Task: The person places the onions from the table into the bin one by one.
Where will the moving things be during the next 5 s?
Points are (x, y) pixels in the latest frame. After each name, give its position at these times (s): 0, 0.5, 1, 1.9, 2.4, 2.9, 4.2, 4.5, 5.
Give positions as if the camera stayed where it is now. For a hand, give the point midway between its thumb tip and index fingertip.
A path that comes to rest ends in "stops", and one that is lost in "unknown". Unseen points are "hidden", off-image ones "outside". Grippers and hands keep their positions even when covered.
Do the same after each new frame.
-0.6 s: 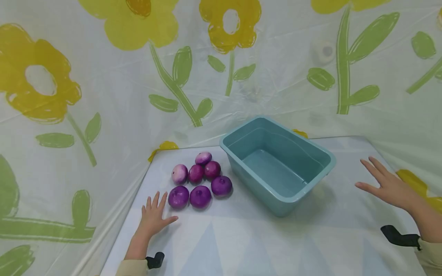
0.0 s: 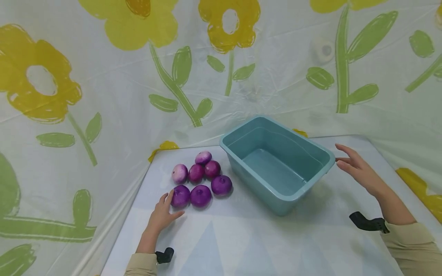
purple onion: (180, 196) (179, 197) (178, 194) (165, 184) (162, 169) (167, 151) (208, 118) (221, 117) (238, 121)
left hand: (176, 201) (178, 198) (176, 193) (164, 183) (160, 168) (167, 149) (207, 115) (220, 113) (236, 119)
right hand: (336, 153) (324, 157) stops

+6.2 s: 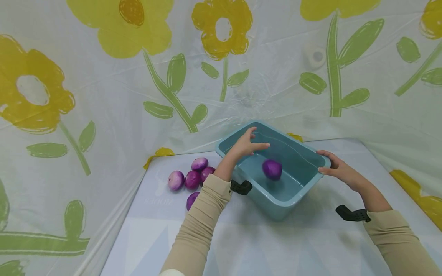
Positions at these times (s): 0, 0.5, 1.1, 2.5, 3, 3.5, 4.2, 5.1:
purple onion: (192, 202) (192, 202) (192, 202) (198, 202) (195, 194) (191, 180) (189, 161) (204, 137)
left hand: (261, 136) (246, 135) (214, 156) (197, 203) (193, 193) (190, 179) (187, 159) (204, 135)

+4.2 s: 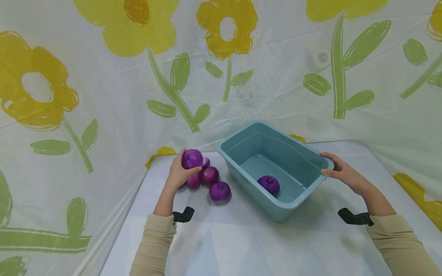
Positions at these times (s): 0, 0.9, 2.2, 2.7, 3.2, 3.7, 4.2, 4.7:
purple onion: (192, 160) (209, 137) (257, 132) (257, 158) stops
left hand: (190, 158) (207, 134) (258, 130) (259, 133) (240, 138) (221, 147) (218, 171) (220, 187)

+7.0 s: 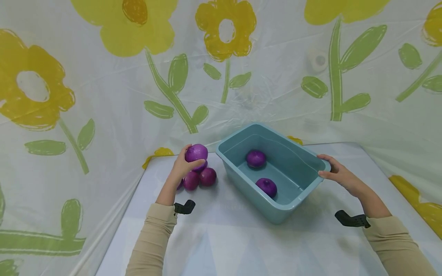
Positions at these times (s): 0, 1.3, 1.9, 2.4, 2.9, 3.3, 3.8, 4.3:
purple onion with pale underside: (197, 155) (230, 130) (252, 137) (246, 173) stops
left hand: (195, 152) (229, 127) (251, 135) (255, 137) (239, 136) (218, 136) (195, 152) (179, 167)

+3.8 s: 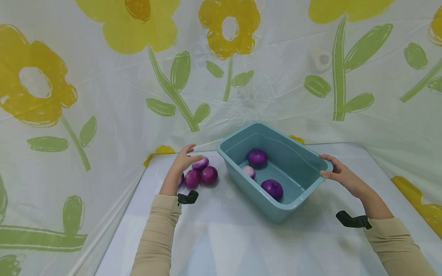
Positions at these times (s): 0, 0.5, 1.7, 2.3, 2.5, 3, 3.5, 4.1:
white and purple onion: (181, 180) (181, 180) (176, 178) (173, 177) (171, 173) (171, 166) (172, 155) (182, 136)
left hand: (197, 150) (181, 166) (173, 177) (170, 176) (168, 173) (167, 165) (168, 154) (180, 134)

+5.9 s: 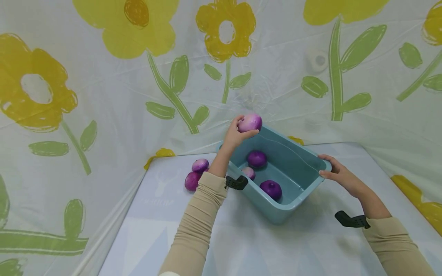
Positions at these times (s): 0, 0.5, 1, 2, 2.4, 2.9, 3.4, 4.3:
white and purple onion: (250, 124) (264, 142) (274, 172) stops
small magenta onion: (192, 181) (192, 181) (192, 181) (192, 181) (192, 181) (193, 179) (191, 179) (186, 171)
left hand: (250, 123) (263, 135) (256, 135) (194, 153) (192, 171) (192, 179) (191, 178) (186, 171)

